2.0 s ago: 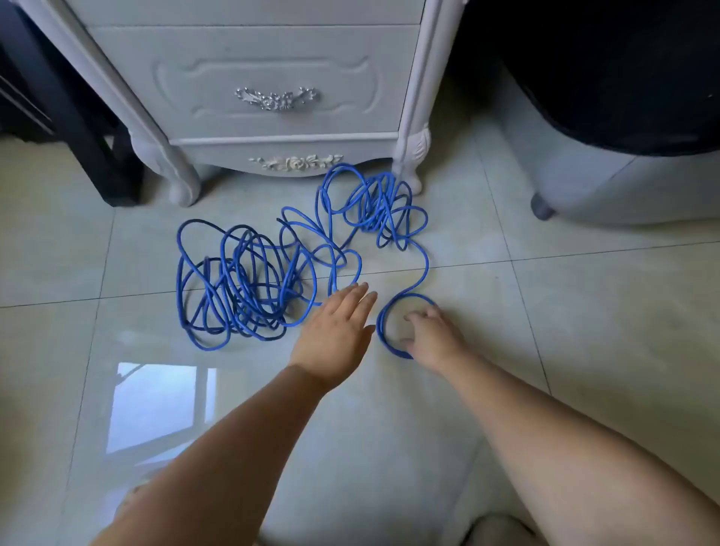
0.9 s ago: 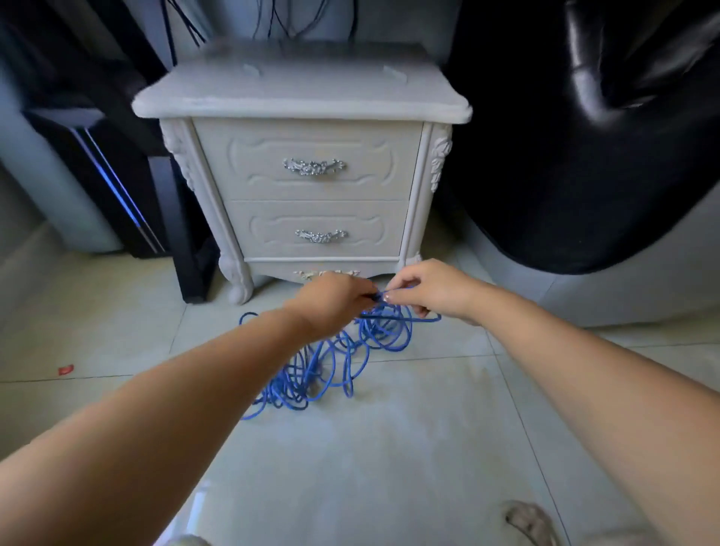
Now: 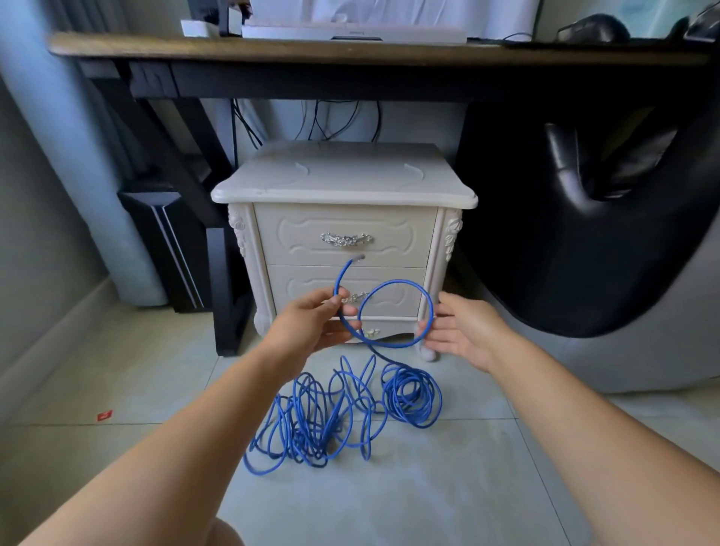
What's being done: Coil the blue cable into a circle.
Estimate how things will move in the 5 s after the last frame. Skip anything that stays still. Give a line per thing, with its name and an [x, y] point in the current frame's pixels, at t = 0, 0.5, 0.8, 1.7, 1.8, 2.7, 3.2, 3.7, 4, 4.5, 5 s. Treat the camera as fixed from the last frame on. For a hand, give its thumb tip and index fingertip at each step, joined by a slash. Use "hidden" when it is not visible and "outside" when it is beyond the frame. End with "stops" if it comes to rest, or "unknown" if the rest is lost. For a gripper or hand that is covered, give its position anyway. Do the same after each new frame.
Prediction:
blue cable: [360, 383] [364, 381] [365, 383] [359, 387] [359, 389] [335, 376] [356, 370] [357, 385] [346, 387] [347, 382] [339, 384]
left hand: [337, 298]/[350, 295] [356, 296]/[367, 293] [360, 299]/[375, 284] [368, 296]/[378, 306] [366, 291]/[372, 321] [314, 262]/[329, 282] [367, 314]/[345, 302] [375, 289]/[380, 304] [348, 275]/[354, 297] [334, 267]/[362, 268] [336, 257]/[348, 276]
right hand: [432, 299]/[423, 309] [391, 299]/[375, 294] [388, 278]/[384, 307] [380, 299]/[378, 297] [377, 304]/[376, 301] [360, 301]/[346, 336] [399, 276]/[391, 290] [386, 285]/[382, 304] [377, 283]/[375, 295] [406, 252]/[391, 271] [396, 250]/[380, 272]

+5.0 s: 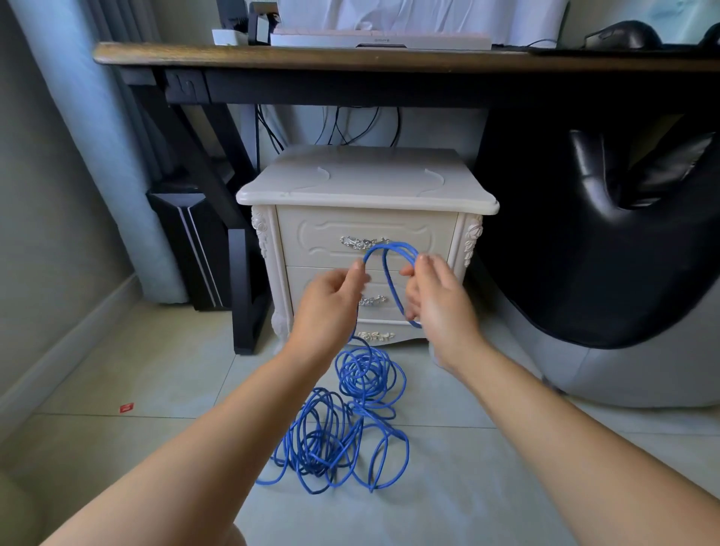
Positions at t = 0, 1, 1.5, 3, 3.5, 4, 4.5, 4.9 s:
blue cable: [358, 385] [364, 397] [367, 404] [376, 397] [376, 395] [371, 401] [378, 394] [375, 400]
left hand: [360, 260]/[371, 279] [350, 274]/[355, 302] [328, 251]/[344, 278] [364, 245]/[383, 273] [342, 237]/[344, 264] [339, 231]/[342, 263] [318, 231]/[328, 260] [331, 237]/[337, 259]
right hand: [420, 254]/[403, 275] [396, 288]/[385, 305] [383, 281]/[364, 293] [398, 262]/[398, 277] [399, 311]/[373, 301] [399, 315]/[384, 303] [389, 289]/[376, 268] [386, 287]/[379, 276]

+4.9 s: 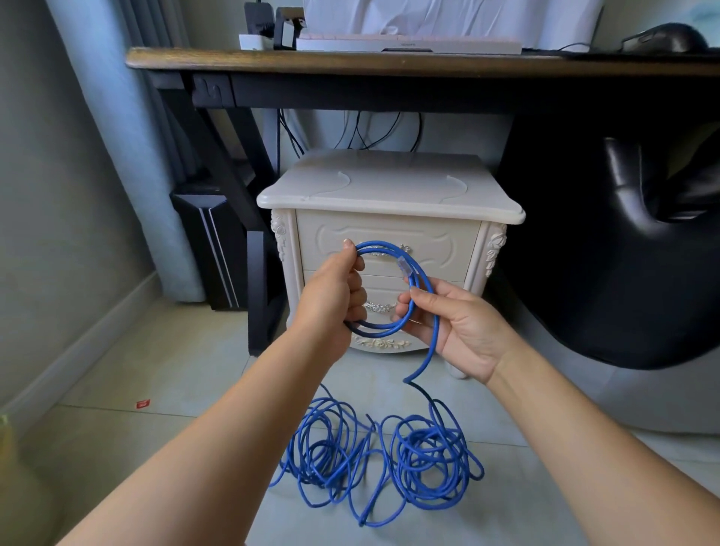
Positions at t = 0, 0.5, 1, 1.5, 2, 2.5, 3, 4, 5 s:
blue cable: [394, 417] [398, 415] [398, 420] [393, 408] [395, 409] [399, 411] [389, 396] [379, 400] [397, 406]
left hand: [352, 244]/[358, 268] [367, 268]/[370, 278] [394, 263]/[397, 297] [367, 247]/[368, 278] [380, 262]/[392, 287] [391, 256]/[384, 288] [353, 242]/[365, 269] [353, 236]/[348, 271] [412, 285]/[399, 304]
right hand: [408, 298]/[401, 286] [425, 273]/[419, 256] [410, 280]/[406, 260] [417, 286]/[409, 296] [418, 267]/[414, 284] [406, 299]/[403, 309] [421, 263]/[410, 274] [402, 306]/[386, 301] [407, 291]/[405, 300]

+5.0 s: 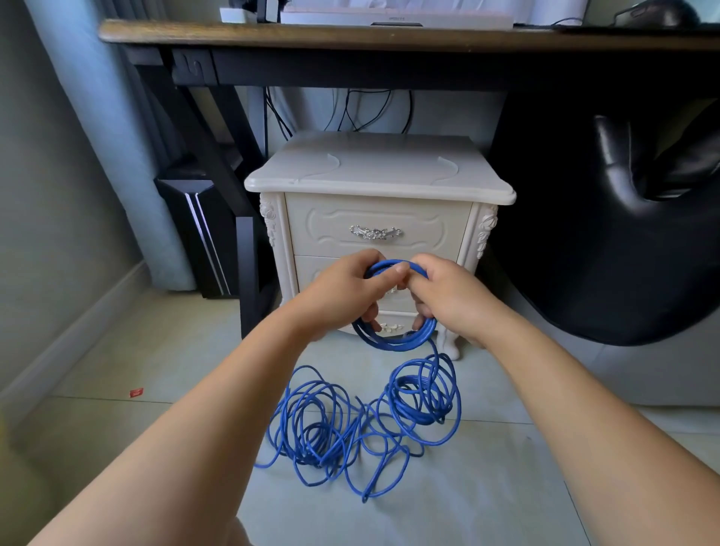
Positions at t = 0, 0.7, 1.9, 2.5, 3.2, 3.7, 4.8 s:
blue cable: [389, 385] [379, 376] [377, 377] [375, 372] [376, 377] [367, 365] [379, 364]
left hand: [403, 265]/[390, 284] [363, 232]/[372, 244] [378, 227]/[371, 262] [354, 215]/[355, 260] [408, 262]/[394, 296] [361, 217]/[355, 253] [380, 221]/[369, 255]
right hand: [399, 271]/[397, 281] [396, 273]/[383, 285] [394, 281]/[392, 286] [403, 253]/[387, 268] [391, 276]/[390, 282] [398, 278]/[390, 293] [433, 232]/[399, 297]

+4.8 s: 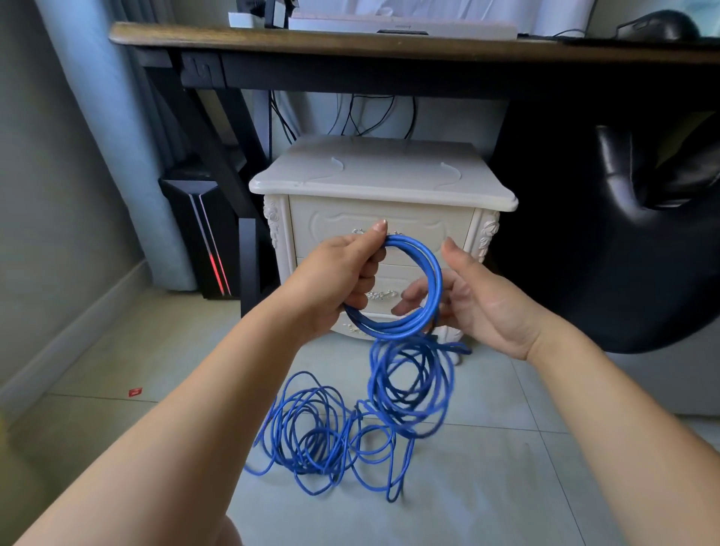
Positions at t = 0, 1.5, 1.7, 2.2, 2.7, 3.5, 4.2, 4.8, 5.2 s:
blue cable: [382, 366] [408, 350] [398, 352] [396, 355] [396, 352] [399, 357] [392, 360] [365, 364] [391, 375]
left hand: [386, 224]/[374, 258] [411, 332]/[408, 310] [411, 306]/[397, 312] [397, 298]/[404, 307] [409, 305]/[397, 315] [395, 299]/[421, 292] [415, 274]/[405, 295] [371, 237]/[367, 262] [386, 242]/[390, 259]
right hand: [438, 236]/[403, 300] [486, 234]/[469, 228] [479, 241]/[460, 238] [459, 254]/[442, 255] [475, 260]/[456, 255] [462, 306]/[453, 286] [439, 295]/[432, 277] [413, 280]/[403, 267] [425, 258]/[414, 268]

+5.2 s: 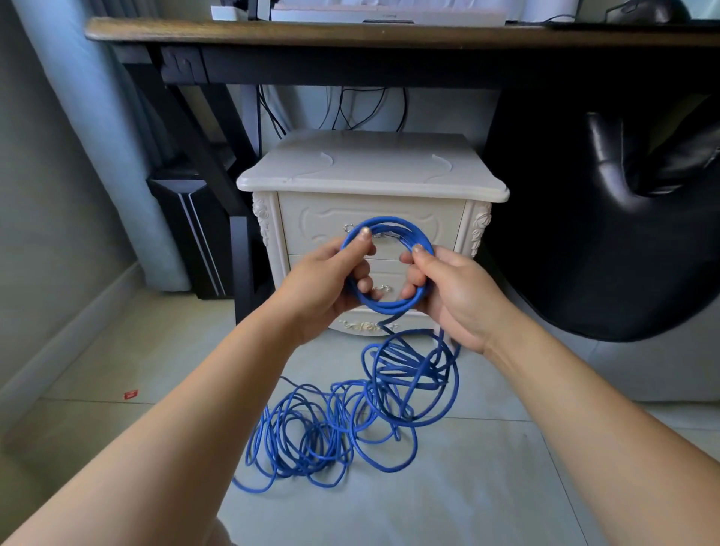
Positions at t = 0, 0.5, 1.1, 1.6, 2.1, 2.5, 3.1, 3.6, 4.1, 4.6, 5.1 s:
blue cable: [380, 371] [383, 383] [376, 371] [388, 361] [392, 364] [389, 370] [381, 354] [409, 343] [425, 330] [425, 321] [432, 316]
left hand: [372, 236]/[376, 254] [418, 260]/[392, 286] [382, 228]/[360, 270] [352, 213]/[349, 263] [391, 240]/[388, 280] [425, 281]/[399, 296] [373, 220]/[372, 257] [398, 311]/[405, 283] [418, 322]/[404, 309] [401, 305]/[397, 302] [401, 298]/[402, 276]
right hand: [412, 251]/[401, 263] [398, 270]/[396, 280] [405, 302]/[390, 320] [406, 270]/[390, 254] [421, 261]/[414, 273] [406, 282]/[395, 263] [410, 265]/[402, 282] [465, 239]/[465, 264] [477, 231]/[484, 256] [498, 222]/[499, 252] [516, 219]/[511, 251]

